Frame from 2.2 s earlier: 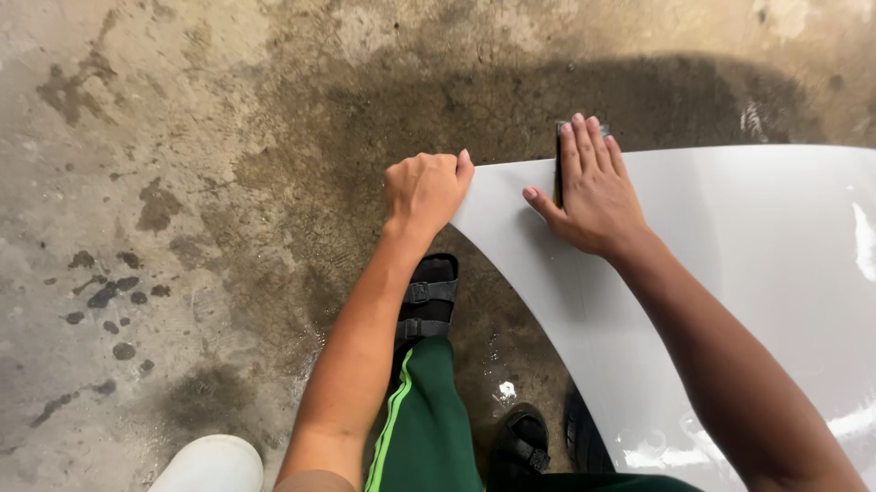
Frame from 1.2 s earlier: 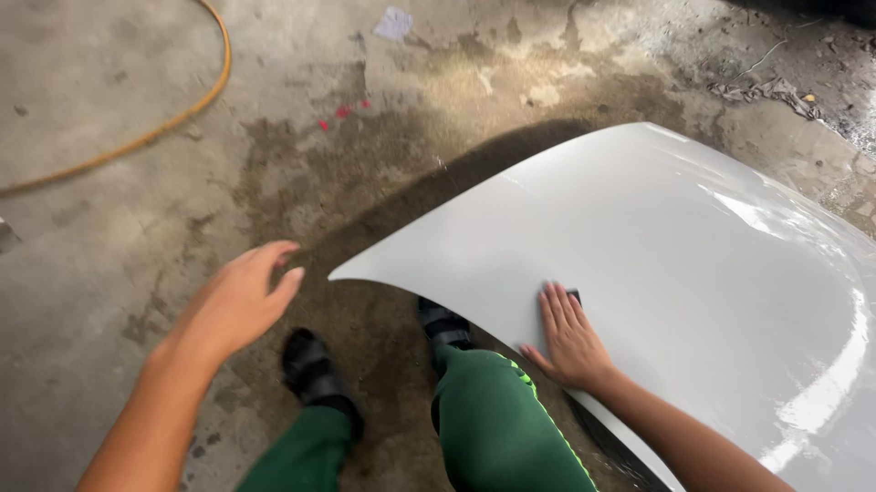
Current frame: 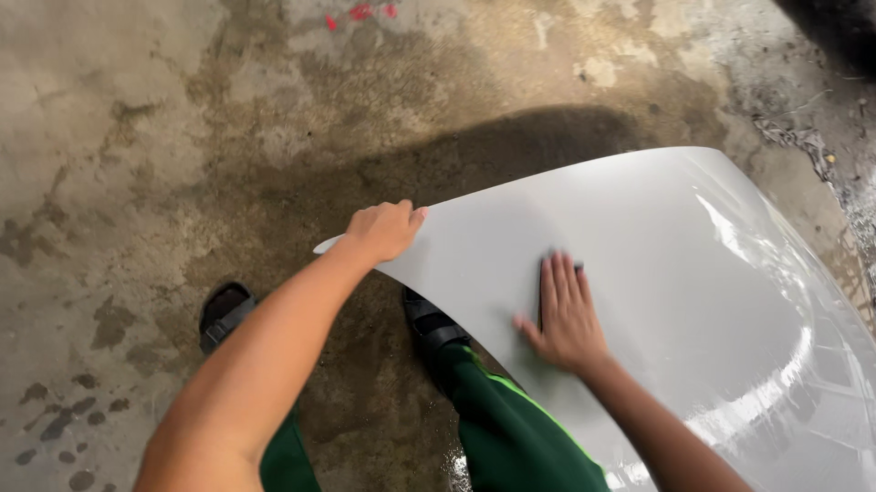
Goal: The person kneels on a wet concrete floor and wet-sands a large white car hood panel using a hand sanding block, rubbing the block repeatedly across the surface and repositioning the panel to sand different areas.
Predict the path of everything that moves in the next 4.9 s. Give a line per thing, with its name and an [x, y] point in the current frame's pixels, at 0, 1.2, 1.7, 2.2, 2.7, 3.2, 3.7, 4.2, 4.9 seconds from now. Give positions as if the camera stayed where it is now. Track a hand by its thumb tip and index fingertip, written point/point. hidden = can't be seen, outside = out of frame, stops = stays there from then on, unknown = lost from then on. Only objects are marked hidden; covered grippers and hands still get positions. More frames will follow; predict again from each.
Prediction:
black sanding block: [563, 294] [568, 312] [469, 220] [659, 465] [518, 223] [672, 450] [588, 176] [618, 212] [664, 267]
left hand: [419, 211]/[402, 216] [428, 211]/[413, 232] [377, 213]/[363, 251] [411, 214]/[393, 240] [402, 216]/[383, 238] [397, 218]/[377, 243] [394, 223]/[376, 245] [392, 219]/[371, 245] [388, 222]/[367, 244]
right hand: [517, 314]/[552, 258] [523, 331]/[554, 279] [431, 243]/[459, 194] [602, 449]/[647, 408] [479, 244]/[514, 201] [628, 438]/[674, 405] [548, 175]/[587, 146] [651, 443]/[698, 415] [625, 271]/[659, 232]

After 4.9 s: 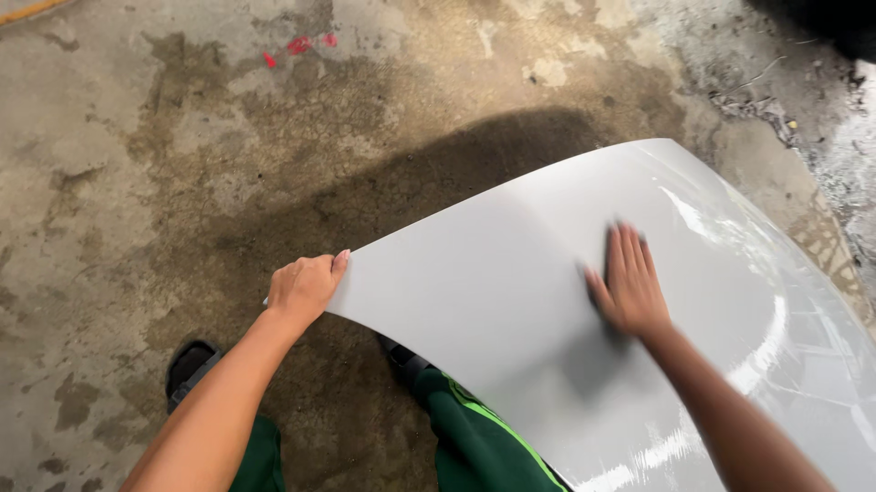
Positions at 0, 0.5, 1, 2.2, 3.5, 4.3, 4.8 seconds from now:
black sanding block: [626, 264] [629, 214] [641, 260] [799, 457] [628, 210] [527, 301] outside
left hand: [345, 255]/[329, 278] [341, 258]/[325, 285] [342, 263]/[325, 288] [318, 274]/[302, 233] [292, 358]/[285, 315] [283, 398]/[279, 351] [276, 418]/[278, 369]
right hand: [588, 272]/[617, 229] [590, 219]/[621, 179] [605, 278]/[631, 232] [746, 404]/[799, 395] [578, 196]/[633, 179] [482, 319]/[533, 282] outside

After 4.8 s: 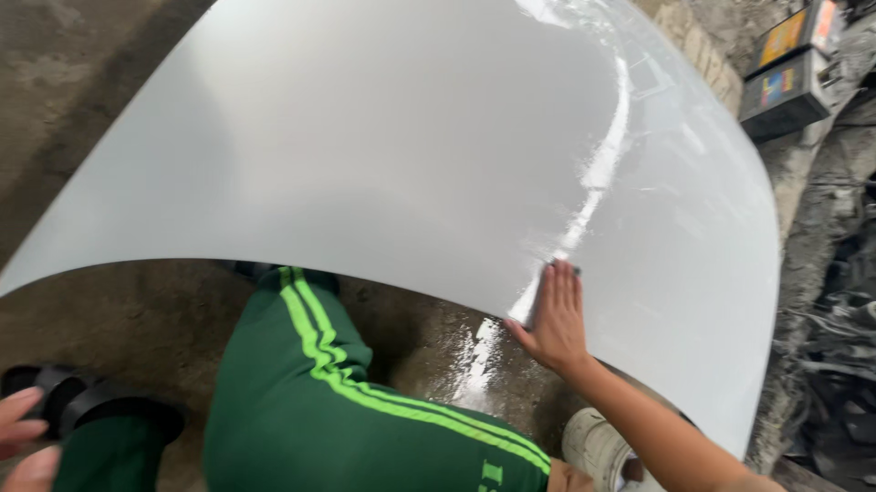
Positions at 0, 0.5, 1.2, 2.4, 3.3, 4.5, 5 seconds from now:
black sanding block: [560, 292] [292, 180] [296, 190] [110, 213] [262, 207] [430, 225] [300, 176]
left hand: [84, 399]/[52, 356] [78, 407]/[44, 352] [19, 488]/outside outside outside outside/[23, 429] [74, 489]/[19, 417]
right hand: [505, 318]/[552, 264] [261, 235]/[275, 160] [269, 255]/[263, 169] [150, 274]/[80, 208] [292, 259]/[230, 208] [399, 272]/[405, 202] [282, 233]/[276, 158]

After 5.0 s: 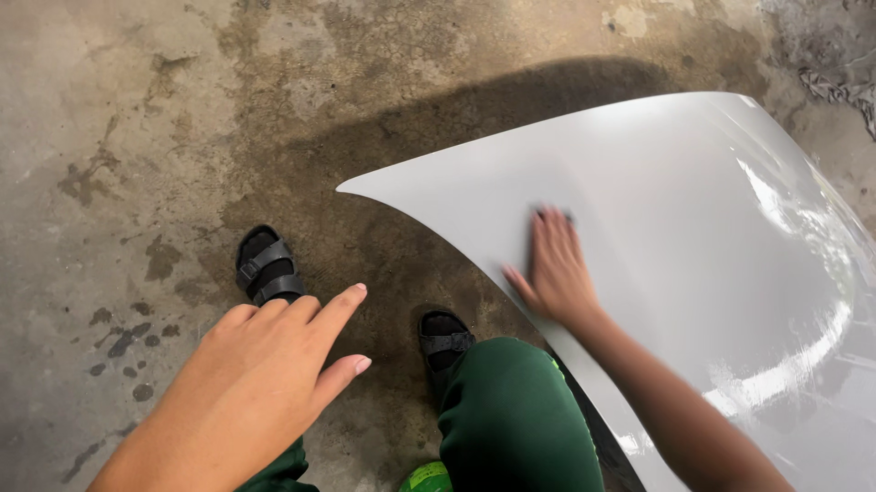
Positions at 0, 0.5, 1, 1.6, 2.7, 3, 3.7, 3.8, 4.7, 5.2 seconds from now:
black sanding block: [554, 245] [604, 264] [626, 308] [618, 202] [640, 140] [658, 238] [557, 160] [565, 190] [609, 294] outside
left hand: [358, 366]/[352, 291] [345, 381]/[340, 314] [371, 382]/[371, 309] [359, 384]/[357, 323] [374, 369]/[372, 305] [394, 372]/[395, 305] [343, 339]/[344, 289] [346, 312]/[346, 264] [433, 255]/[441, 222] [492, 255]/[505, 225]
right hand: [510, 273]/[545, 221] [558, 282]/[598, 237] [578, 325]/[619, 281] [564, 218]/[612, 176] [590, 150]/[635, 114] [614, 255]/[655, 212] [503, 174]/[556, 141] [514, 205]/[566, 172] [553, 293]/[612, 276] outside

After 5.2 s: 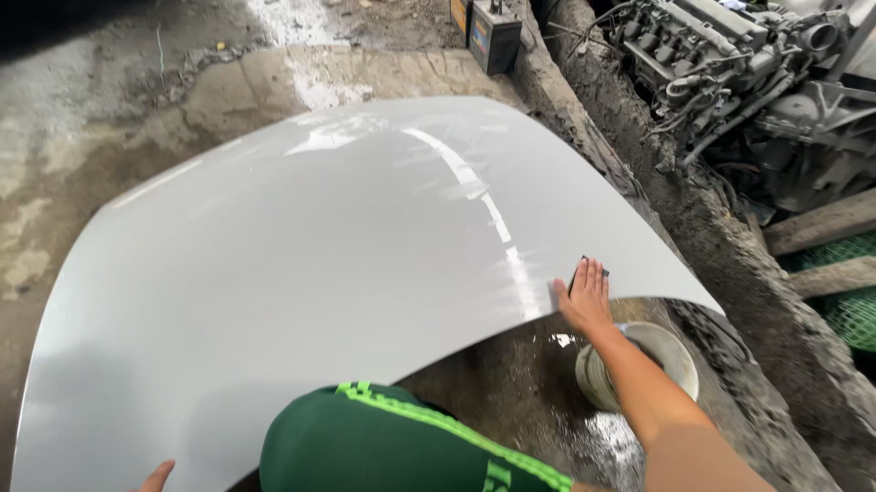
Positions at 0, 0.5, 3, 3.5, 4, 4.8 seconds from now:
black sanding block: [587, 280] [416, 297] [720, 342] [744, 350] [696, 295] [588, 281]
left hand: [207, 478]/[184, 454] [318, 325]/[308, 290] unknown
right hand: [541, 282]/[573, 253] [380, 325]/[399, 282] [708, 306]/[747, 326] [721, 314]/[756, 337] [655, 284]/[686, 277] [565, 302]/[576, 265]

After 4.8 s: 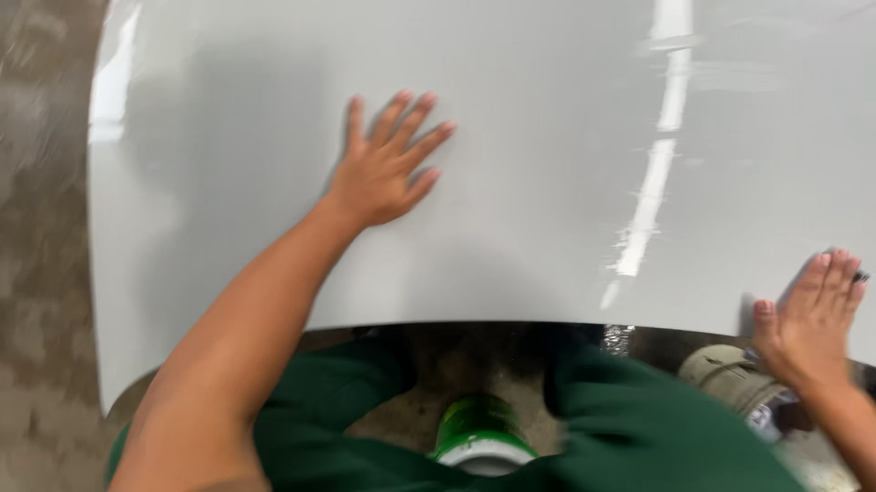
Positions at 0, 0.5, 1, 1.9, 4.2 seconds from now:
black sanding block: [829, 297] [626, 298] [628, 281] [814, 255] outside
left hand: [433, 171]/[447, 125] [448, 180]/[465, 133] [448, 167]/[467, 127] [457, 179]/[467, 126] [417, 193]/[415, 147]
right hand: [762, 305]/[825, 259] [585, 351]/[594, 277] [578, 304]/[614, 246] [751, 212]/[835, 193] outside

